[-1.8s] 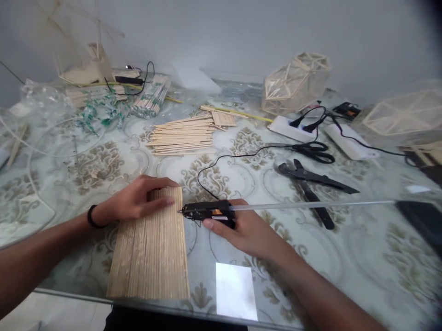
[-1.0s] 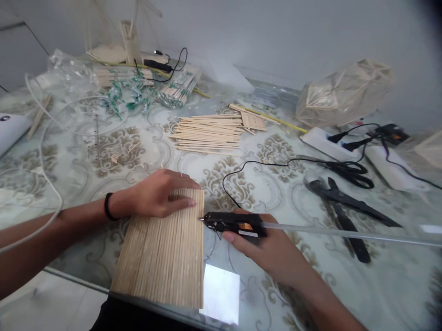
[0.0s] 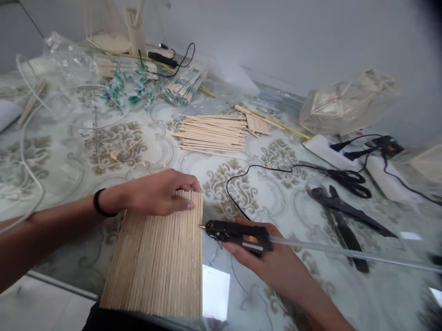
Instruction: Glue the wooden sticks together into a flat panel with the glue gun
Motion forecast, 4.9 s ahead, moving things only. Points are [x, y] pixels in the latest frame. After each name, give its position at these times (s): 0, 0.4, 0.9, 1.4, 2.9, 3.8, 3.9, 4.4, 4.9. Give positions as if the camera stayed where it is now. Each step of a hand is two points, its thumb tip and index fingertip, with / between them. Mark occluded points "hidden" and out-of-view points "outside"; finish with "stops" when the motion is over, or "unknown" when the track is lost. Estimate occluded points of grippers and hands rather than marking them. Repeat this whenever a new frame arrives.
wooden stick panel: [159, 252] [155, 249] [155, 250] [155, 250] [156, 248] [156, 243] stops
black hot glue gun: [239, 234] [237, 240] [237, 245] [237, 249] [238, 253] [235, 273] [234, 271] [234, 261] [236, 255]
left hand: [192, 205]/[196, 200] [198, 200]/[183, 205] [198, 199]/[183, 203] [199, 200]/[184, 204] [198, 199]/[187, 205] [197, 195]/[185, 201] stops
right hand: [223, 239]/[229, 250] [219, 244]/[228, 257] [217, 248]/[226, 257] [217, 253]/[226, 264] [219, 259]/[221, 246] [216, 284]/[247, 288] [214, 282]/[245, 289] [215, 269]/[240, 279] [220, 263]/[223, 248]

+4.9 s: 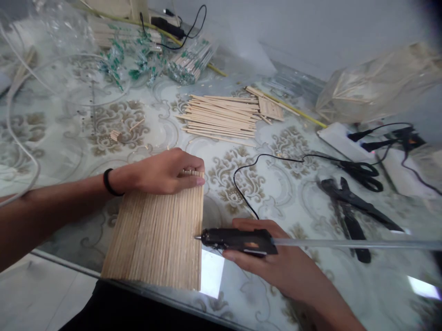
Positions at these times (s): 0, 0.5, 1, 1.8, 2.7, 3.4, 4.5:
wooden stick panel: [159, 227] [158, 229] [158, 228] [159, 228] [161, 248] [160, 252] [161, 252]
black hot glue gun: [240, 241] [239, 232] [236, 259] [241, 233] [246, 225] [250, 230] [247, 237]
left hand: [204, 181]/[189, 186] [204, 182]/[190, 187] [203, 183]/[191, 188] [201, 174]/[189, 185] [206, 186]/[208, 196] [212, 197]/[201, 206] [209, 193]/[201, 202]
right hand: [223, 248]/[226, 235] [220, 237]/[227, 238] [216, 269]/[244, 274] [225, 238]/[231, 246] [227, 227]/[239, 240] [231, 235]/[236, 233] [227, 241]/[237, 247]

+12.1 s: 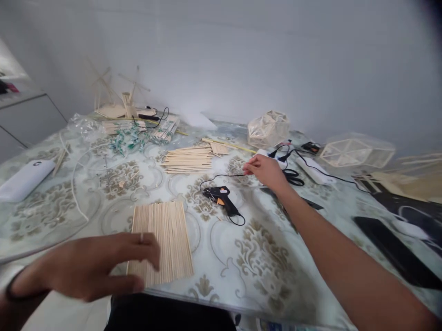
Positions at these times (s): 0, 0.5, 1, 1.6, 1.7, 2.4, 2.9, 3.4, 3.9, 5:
wooden stick panel: [160, 239] [159, 242] [164, 240] [174, 237] [175, 236] [174, 241] [174, 238] [179, 235] stops
left hand: [163, 236]/[163, 214] [180, 235]/[174, 209] [184, 220]/[180, 198] [184, 202]/[187, 201] [185, 202]/[188, 201] [188, 219]/[191, 209] [189, 214]/[196, 213] [188, 217]/[192, 223] [192, 219]/[191, 225] [174, 187]/[174, 196]
right hand: [240, 164]/[242, 165] [237, 157]/[240, 154] [242, 152]/[243, 153] [196, 216]/[202, 233] [197, 218]/[203, 234] [194, 224]/[201, 237] [195, 220]/[200, 232] [200, 216]/[202, 231] [196, 217]/[198, 230] [196, 222]/[204, 231]

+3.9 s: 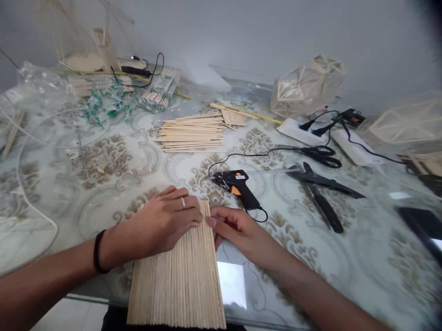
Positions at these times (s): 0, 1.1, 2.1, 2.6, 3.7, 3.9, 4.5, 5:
wooden stick panel: [176, 261] [178, 259] [182, 260] [192, 246] [187, 232] [186, 230] [199, 202] [190, 231]
left hand: [197, 219]/[196, 226] [170, 176]/[170, 191] [195, 213]/[190, 218] [190, 199]/[189, 203] [191, 201]/[187, 191] [189, 196]/[179, 185] [185, 204]/[181, 211] [179, 203]/[196, 166]
right hand: [205, 220]/[206, 233] [204, 226]/[214, 234] [206, 228]/[202, 233] [219, 213]/[215, 220] [224, 204]/[209, 204] [220, 204]/[209, 215] [242, 202]/[223, 217] [230, 204]/[229, 184]

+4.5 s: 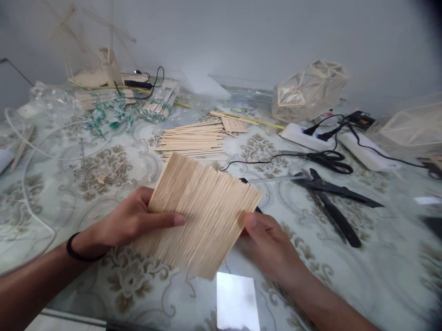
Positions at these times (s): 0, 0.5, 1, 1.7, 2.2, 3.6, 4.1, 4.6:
wooden stick panel: [197, 214] [187, 247] [190, 244] [190, 247] [206, 209] [206, 199] [194, 238] [191, 218]
left hand: [181, 217]/[178, 223] [177, 215]/[193, 177] [175, 206]/[189, 171] [174, 205]/[189, 169] [172, 187]/[178, 188] [178, 211]/[174, 198] [161, 206]/[165, 201] [162, 182]/[163, 161]
right hand: [242, 214]/[223, 231] [230, 216]/[228, 194] [233, 214]/[231, 192] [236, 208]/[222, 205] [249, 199]/[238, 205] [263, 201]/[267, 216] [270, 218]/[252, 208] [230, 225]/[220, 211]

